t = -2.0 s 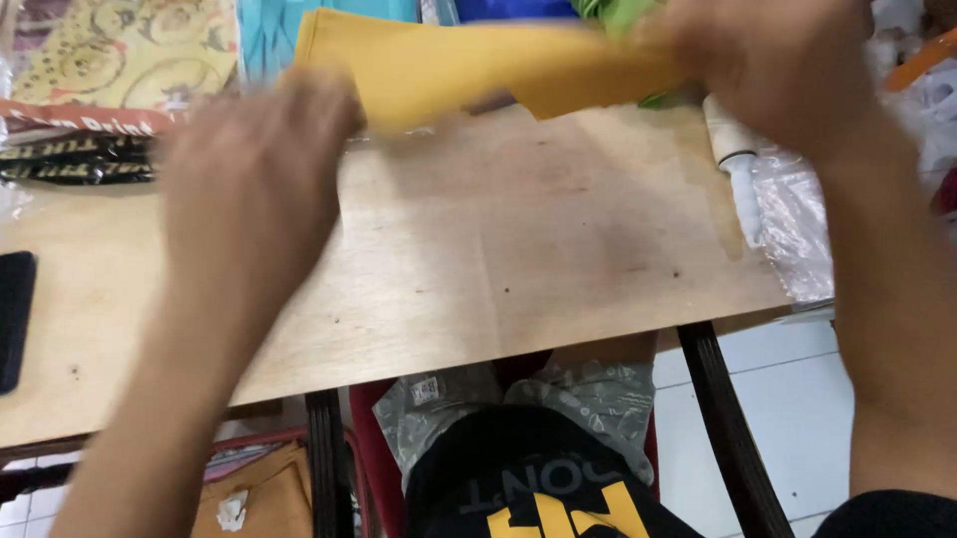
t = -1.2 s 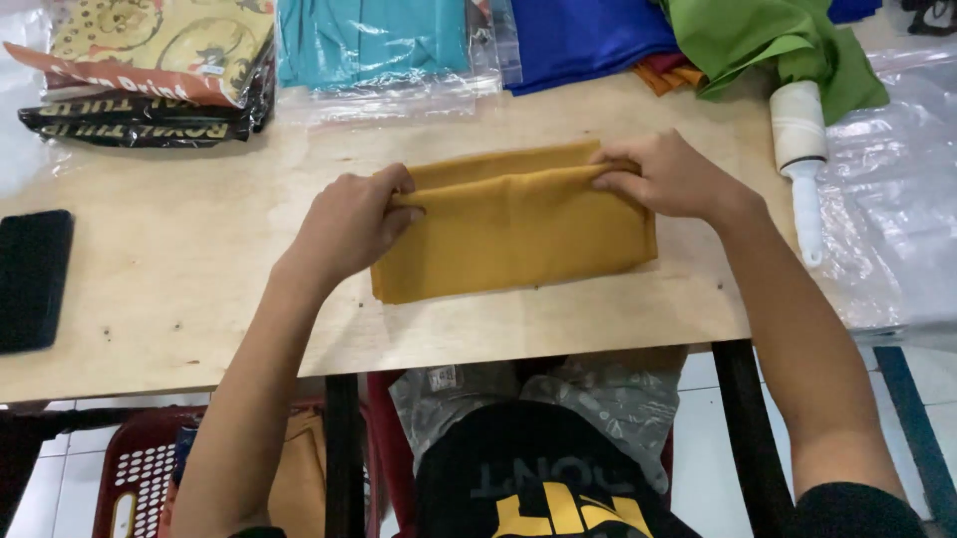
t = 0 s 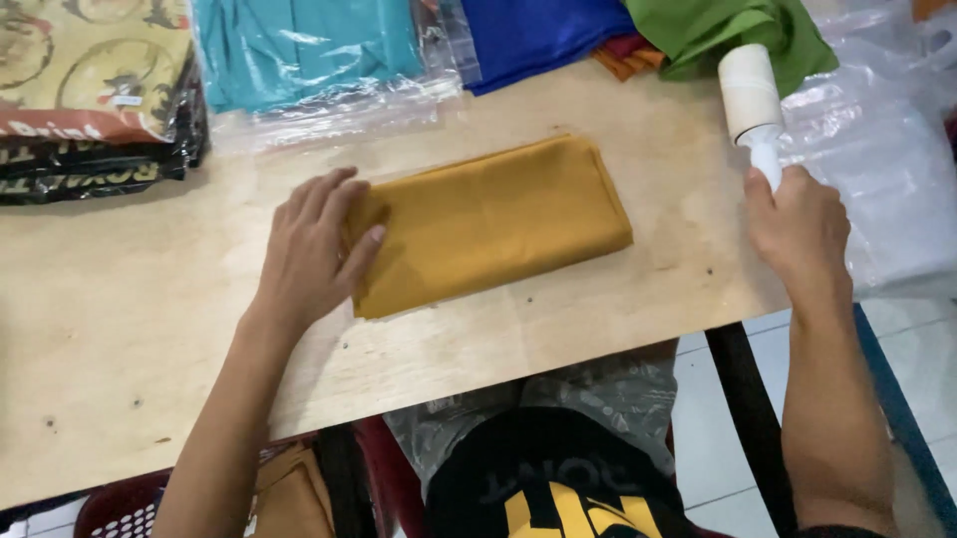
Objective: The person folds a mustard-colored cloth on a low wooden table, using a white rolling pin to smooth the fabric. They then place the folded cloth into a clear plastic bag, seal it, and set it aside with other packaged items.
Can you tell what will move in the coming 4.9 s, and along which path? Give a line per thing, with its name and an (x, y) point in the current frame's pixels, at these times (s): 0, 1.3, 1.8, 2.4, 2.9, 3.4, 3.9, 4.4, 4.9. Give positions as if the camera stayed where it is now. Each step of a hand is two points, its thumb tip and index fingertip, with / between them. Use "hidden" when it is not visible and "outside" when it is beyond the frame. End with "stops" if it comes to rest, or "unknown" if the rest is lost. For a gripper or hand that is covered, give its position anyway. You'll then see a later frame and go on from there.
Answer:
mustard yellow cloth: (486, 224) (486, 224) (486, 224) (486, 224) (486, 224) (486, 224) (478, 218) (481, 215) (501, 123)
white lint roller: (758, 130) (494, 240) (432, 271) (567, 222) (460, 251) (325, 350) (680, 79) (536, 78) (732, 16)
left hand: (377, 226)/(362, 181) (400, 285)/(364, 202) (401, 285)/(363, 201) (395, 279)/(360, 195) (619, 223)/(606, 165) (613, 219)/(597, 157) (382, 225)/(341, 175) (390, 231)/(368, 185) (393, 203)/(400, 196)
right hand: (754, 170)/(777, 189) (507, 294)/(542, 283) (459, 320)/(491, 300) (565, 280)/(583, 286) (471, 337)/(475, 331) (417, 405)/(411, 371) (619, 167)/(642, 165) (548, 156)/(563, 136) (674, 109)/(701, 110)

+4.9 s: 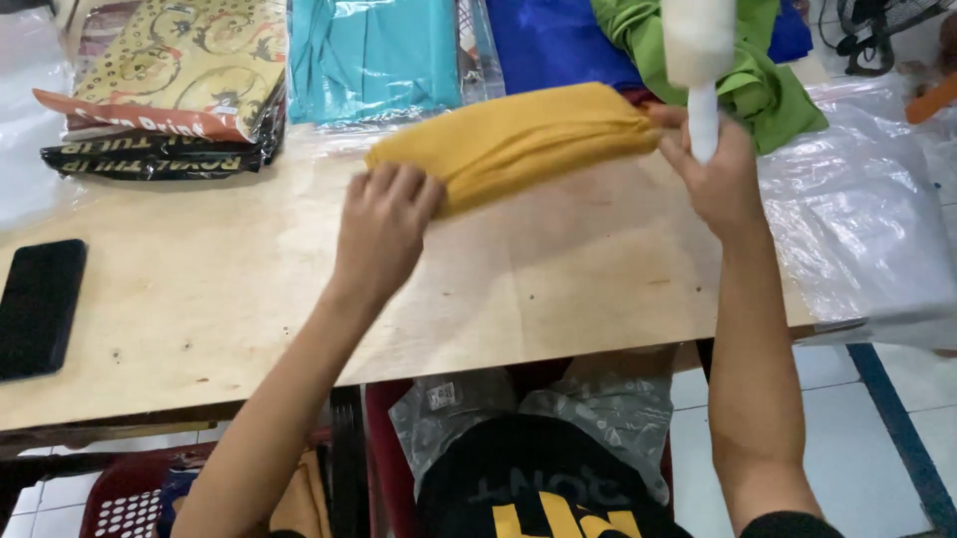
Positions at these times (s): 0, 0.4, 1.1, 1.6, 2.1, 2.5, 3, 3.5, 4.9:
mustard yellow cloth: (516, 142) (503, 204) (502, 194) stops
white lint roller: (700, 75) (633, 197) (608, 167) (505, 228) (453, 253) (398, 281) (547, 226) (626, 178) (653, 162)
left hand: (424, 203)/(431, 197) (459, 272)/(440, 237) (448, 261)/(423, 225) (499, 187)/(483, 155) (590, 204)/(581, 164) (609, 194)/(591, 150) (461, 244)/(445, 196) (455, 257)/(444, 212) (467, 264)/(455, 230)
right hand: (662, 148)/(683, 149) (624, 249)/(630, 276) (609, 201)/(635, 223) (522, 276)/(543, 276) (474, 326)/(476, 339) (469, 353)/(471, 315) (565, 283)/(574, 245) (635, 222)/(640, 197) (676, 200)/(681, 169)

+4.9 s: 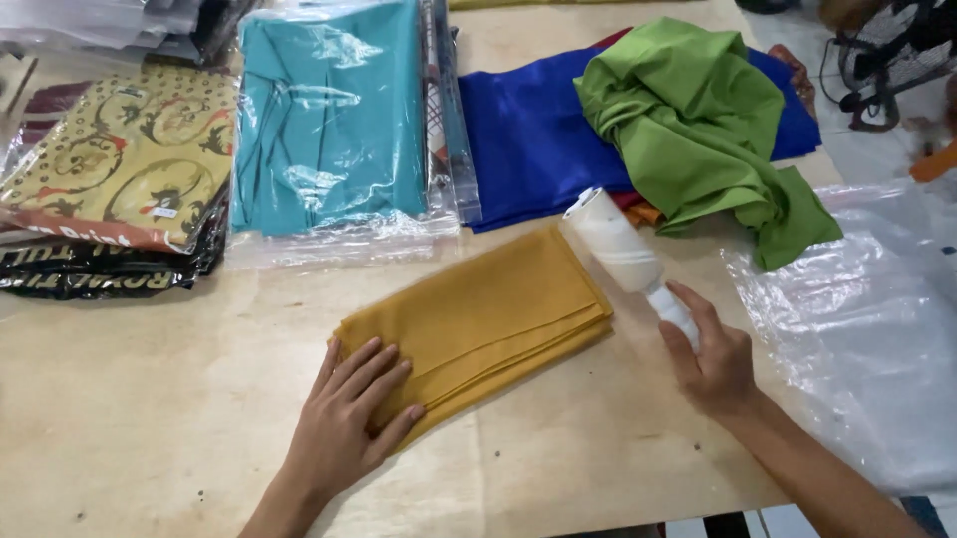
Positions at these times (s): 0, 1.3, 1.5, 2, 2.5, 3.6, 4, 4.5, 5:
mustard yellow cloth: (476, 332) (476, 332) (476, 332) (476, 332) (476, 332) (465, 331) (458, 340) stops
white lint roller: (643, 278) (731, 260) (673, 272) (773, 242) (779, 311) (779, 311) (779, 311) (771, 308) (462, 352)
left hand: (419, 410)/(407, 366) (391, 396)/(400, 395) (395, 397)/(404, 396) (400, 413)/(400, 412) (396, 407)/(388, 391) (425, 419)/(389, 436) (417, 402)/(403, 369) (420, 445)/(415, 394) (446, 450)/(415, 396)
right hand: (670, 327)/(675, 287) (707, 307)/(704, 317) (648, 305)/(657, 309) (763, 279)/(785, 285) (765, 339)/(802, 318) (586, 302)/(590, 304) (786, 334)/(846, 317) (769, 340)/(810, 359) (485, 390)/(507, 379)

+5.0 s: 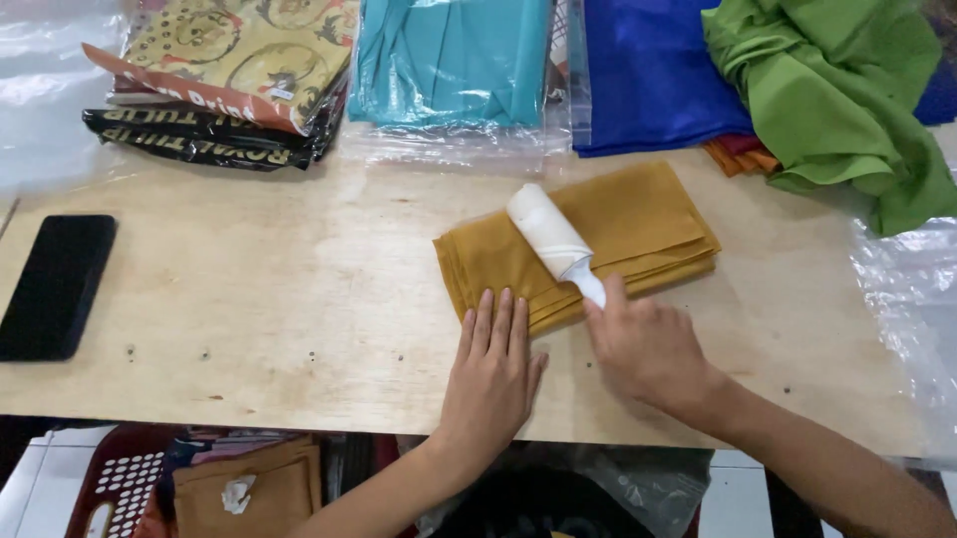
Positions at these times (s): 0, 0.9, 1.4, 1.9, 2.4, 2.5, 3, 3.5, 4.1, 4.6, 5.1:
mustard yellow cloth: (576, 250) (576, 250) (576, 250) (576, 250) (576, 250) (576, 250) (576, 250) (570, 245) (531, 253) (495, 247) (490, 243)
white lint roller: (573, 265) (606, 235) (892, 280) (866, 274) (866, 274) (866, 274) (866, 274) (866, 274) (873, 255) (936, 96) (811, 107)
left hand: (546, 353)/(523, 299) (541, 356)/(507, 312) (521, 251)/(511, 219) (536, 256)/(524, 203) (537, 267)/(518, 201) (537, 265)/(519, 200) (531, 267)/(511, 201) (498, 236)/(473, 220) (456, 219)/(432, 199) (420, 206)/(398, 189) (415, 202)/(397, 181)
right hand: (587, 306)/(608, 300) (655, 282)/(654, 252) (882, 331)/(914, 308) (629, 264)/(643, 202) (613, 212)/(624, 168) (635, 199)/(657, 153) (614, 213)/(622, 175) (655, 188)/(671, 180) (828, 229)/(880, 255) (892, 111)/(926, 136) outside

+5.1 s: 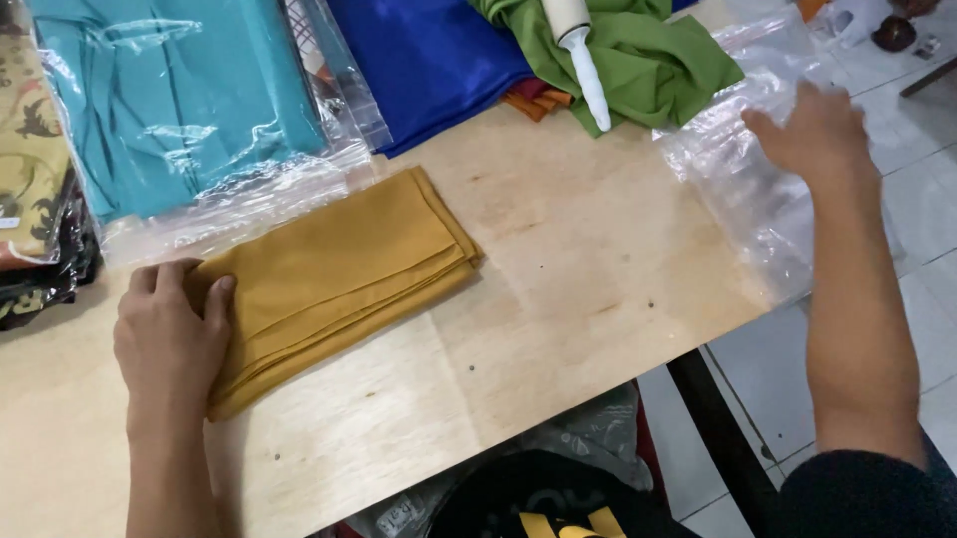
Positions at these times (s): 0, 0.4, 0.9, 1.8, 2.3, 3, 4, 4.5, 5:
clear plastic zip bag: (770, 172) (798, 181) (474, 56) (202, 75) (241, 99) (255, 67) (317, 68) (340, 68) (346, 75)
left hand: (225, 283)/(195, 269) (204, 305)/(211, 272) (393, 147)/(318, 58) (313, 107)/(277, 129) (2, 128)/(17, 137) (185, 117)/(185, 137) (504, 249)/(513, 282) (349, 161)/(314, 133) (365, 109)/(364, 68)
right hand: (741, 114)/(792, 91) (772, 186)/(771, 165) (459, 94)/(406, 74) (280, 98)/(310, 98) outside (376, 28)/outside unknown

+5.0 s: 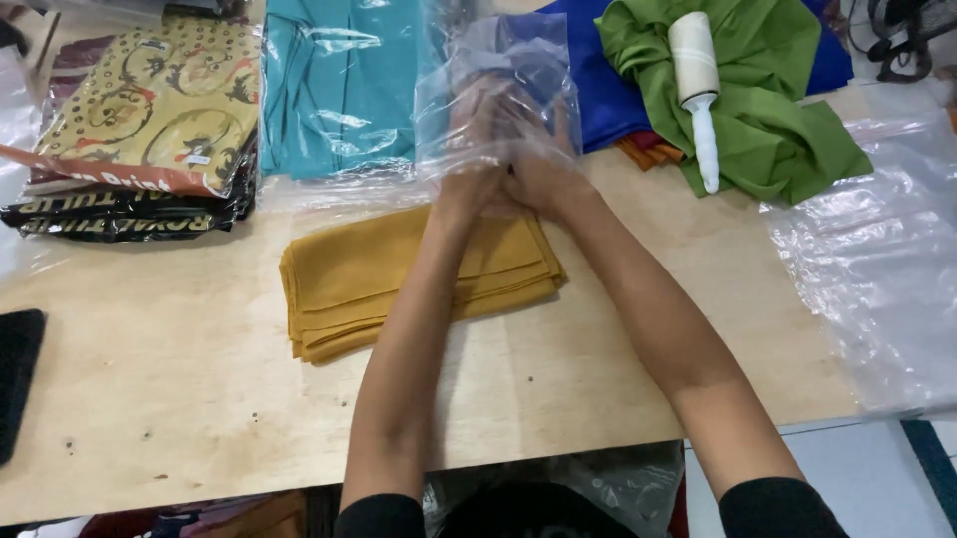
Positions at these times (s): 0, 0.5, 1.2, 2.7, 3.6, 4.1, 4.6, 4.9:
clear plastic zip bag: (498, 97) (478, 112) (461, 113) (394, 126) (410, 145) (382, 157) stops
left hand: (499, 128)/(508, 94) (487, 113)/(422, 81) (468, 132)/(442, 101) (380, 83)/(327, 73) (438, 190)/(437, 129) (412, 162)/(404, 126) (433, 213)/(410, 136) (430, 200)/(408, 134)
right hand: (480, 155)/(497, 106) (476, 155)/(478, 102) (482, 139)/(471, 108) (430, 188)/(415, 147) (504, 324)/(488, 274) (494, 315)/(474, 277) stops

